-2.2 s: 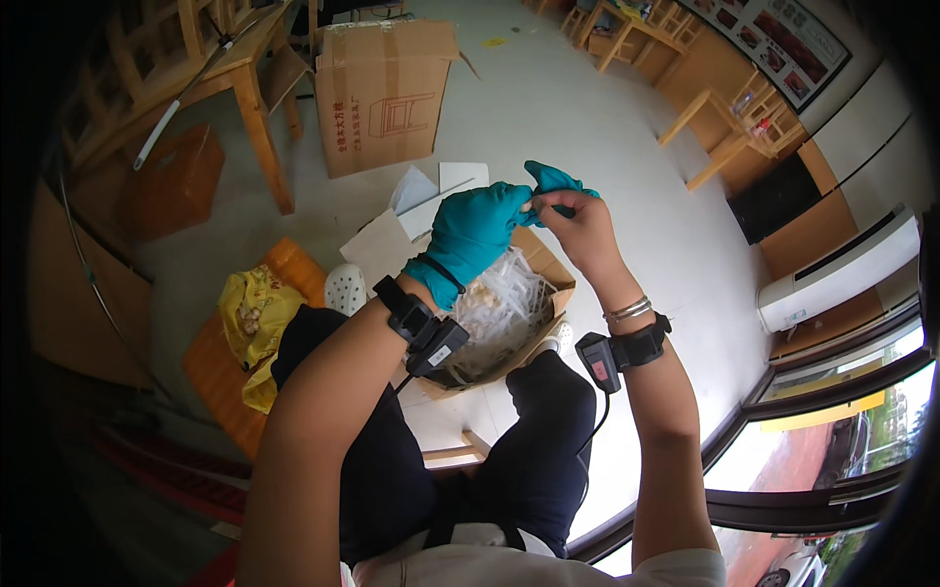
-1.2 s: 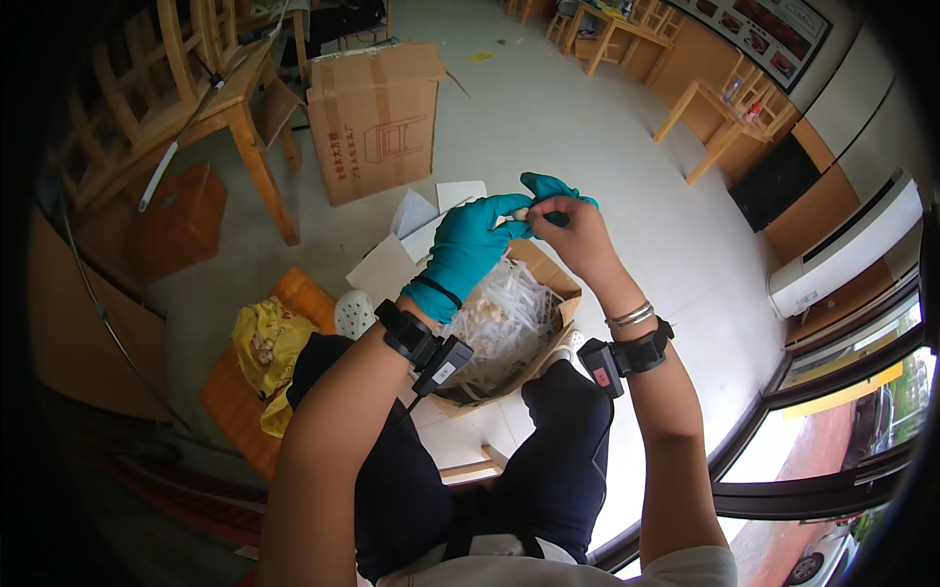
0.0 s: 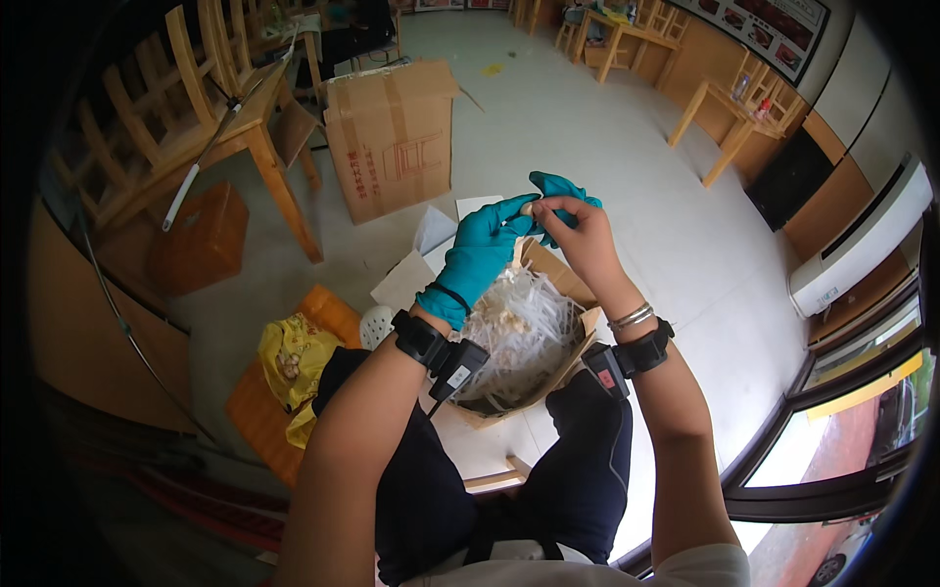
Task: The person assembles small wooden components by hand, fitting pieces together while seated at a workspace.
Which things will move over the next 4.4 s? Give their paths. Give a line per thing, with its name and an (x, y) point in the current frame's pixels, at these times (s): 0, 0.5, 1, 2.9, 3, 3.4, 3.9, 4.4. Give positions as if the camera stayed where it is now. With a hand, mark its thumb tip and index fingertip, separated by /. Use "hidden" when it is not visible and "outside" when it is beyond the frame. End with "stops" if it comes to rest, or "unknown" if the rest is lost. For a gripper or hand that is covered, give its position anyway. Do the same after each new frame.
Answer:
left hand: (528, 214)/(537, 199) (533, 226)/(534, 206) (536, 225)/(538, 209) (530, 224)/(528, 212) (530, 224)/(528, 213) (532, 228)/(528, 218) (527, 228)/(530, 219) (519, 218)/(528, 210)
right hand: (539, 208)/(535, 206) (540, 218)/(537, 215) (543, 217)/(543, 215) (536, 227)/(541, 222) (536, 227)/(541, 222) (539, 228)/(543, 224) (542, 230)/(546, 227) (546, 218)/(543, 219)

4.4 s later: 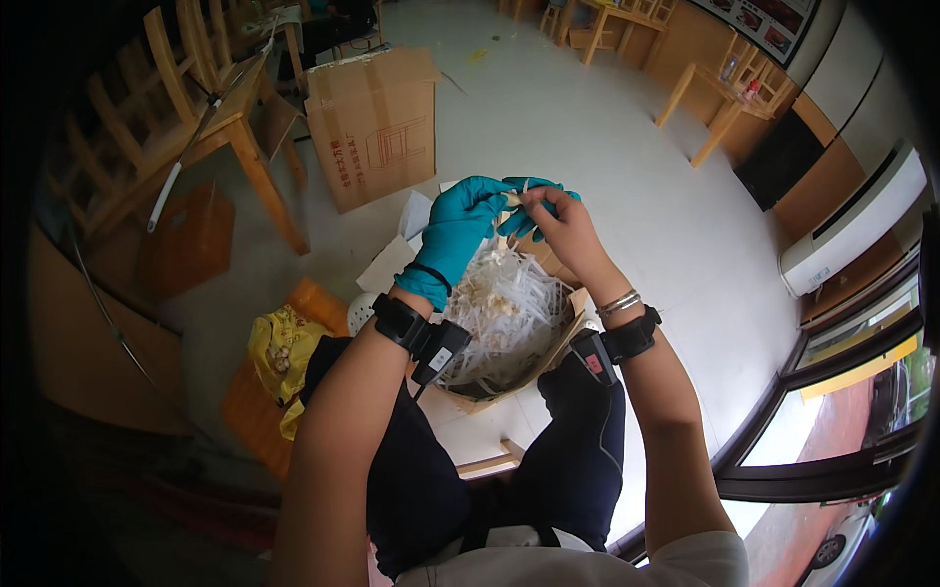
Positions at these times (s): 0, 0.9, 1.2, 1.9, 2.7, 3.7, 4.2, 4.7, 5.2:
garlic clove: (513, 200) (513, 195) (495, 185) (503, 200) (514, 203) (513, 199) (510, 197) (523, 206) (524, 209)
left hand: (499, 200)/(509, 192) (505, 199)/(515, 191) (489, 185)/(503, 180) (509, 203)/(514, 190) (519, 208)/(526, 180) (517, 208)/(516, 176) (514, 206)/(514, 180) (523, 216)/(526, 188) (525, 217)/(534, 185)
right hand: (527, 200)/(525, 201) (532, 205)/(530, 205) (527, 214)/(527, 218) (511, 199)/(502, 208) (523, 203)/(519, 205) (523, 200)/(525, 192) (520, 196)/(521, 189) (529, 207)/(528, 200) (530, 207)/(529, 205)

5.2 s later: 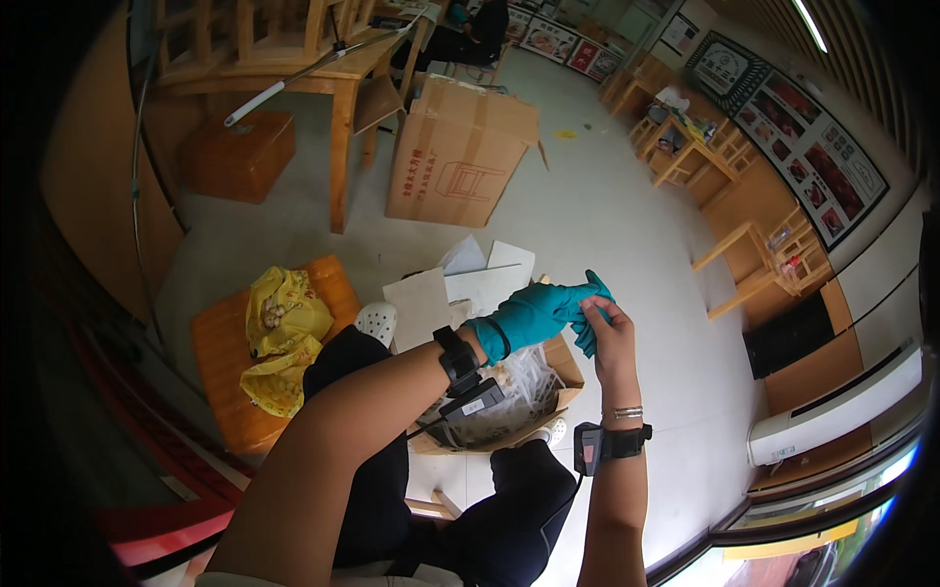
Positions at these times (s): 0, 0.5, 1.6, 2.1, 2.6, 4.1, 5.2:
garlic clove: (580, 304) (570, 292) (573, 285) (569, 282) (571, 287) (574, 294) (575, 293)
left hand: (582, 312)/(600, 288) (571, 299)/(575, 285) (568, 291)/(582, 278) (566, 291)/(575, 278) (563, 297)/(579, 274) (571, 302)/(580, 279) (571, 305)/(580, 284)

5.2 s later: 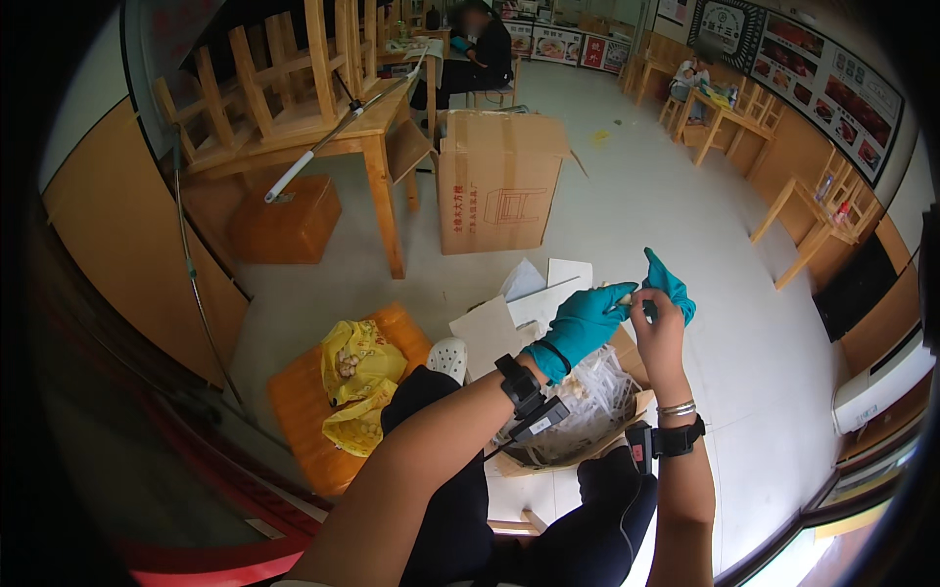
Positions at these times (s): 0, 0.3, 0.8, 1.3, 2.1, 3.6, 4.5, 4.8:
garlic clove: (627, 299) (618, 290) (609, 277) (612, 285) (633, 302) stops
left hand: (626, 311)/(632, 288) (623, 293)/(634, 280) (612, 280)/(623, 267) (610, 292)/(622, 278) (614, 290)/(630, 287) (627, 310)/(627, 291) (633, 310)/(629, 285) (634, 313)/(633, 287)
right hand: (637, 303)/(640, 298) (641, 300)/(641, 301) (627, 296)/(630, 294) (625, 291)/(623, 291) (646, 297)/(629, 297) stops

